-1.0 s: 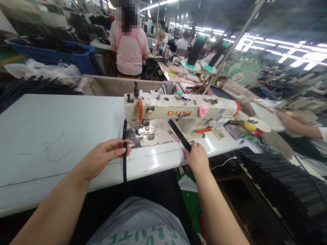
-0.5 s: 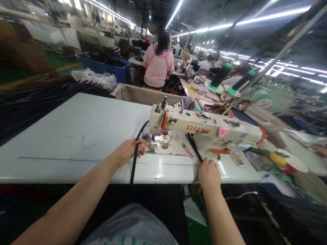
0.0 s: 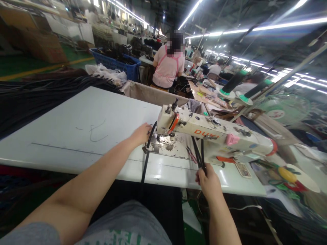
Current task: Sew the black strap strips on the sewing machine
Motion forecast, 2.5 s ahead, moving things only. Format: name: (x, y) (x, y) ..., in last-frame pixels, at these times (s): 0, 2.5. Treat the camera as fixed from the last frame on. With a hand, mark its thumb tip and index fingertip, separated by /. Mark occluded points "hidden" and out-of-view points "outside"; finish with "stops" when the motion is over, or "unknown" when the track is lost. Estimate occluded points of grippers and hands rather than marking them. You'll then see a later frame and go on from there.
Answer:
bunch of black strap strips: (200, 157) (163, 166)
right hand: (199, 167)/(196, 165) (159, 171)/(159, 175)

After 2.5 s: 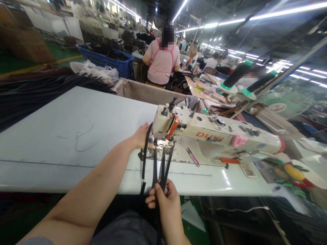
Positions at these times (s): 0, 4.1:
right hand: (157, 181)/(158, 183) (166, 181)/(159, 188)

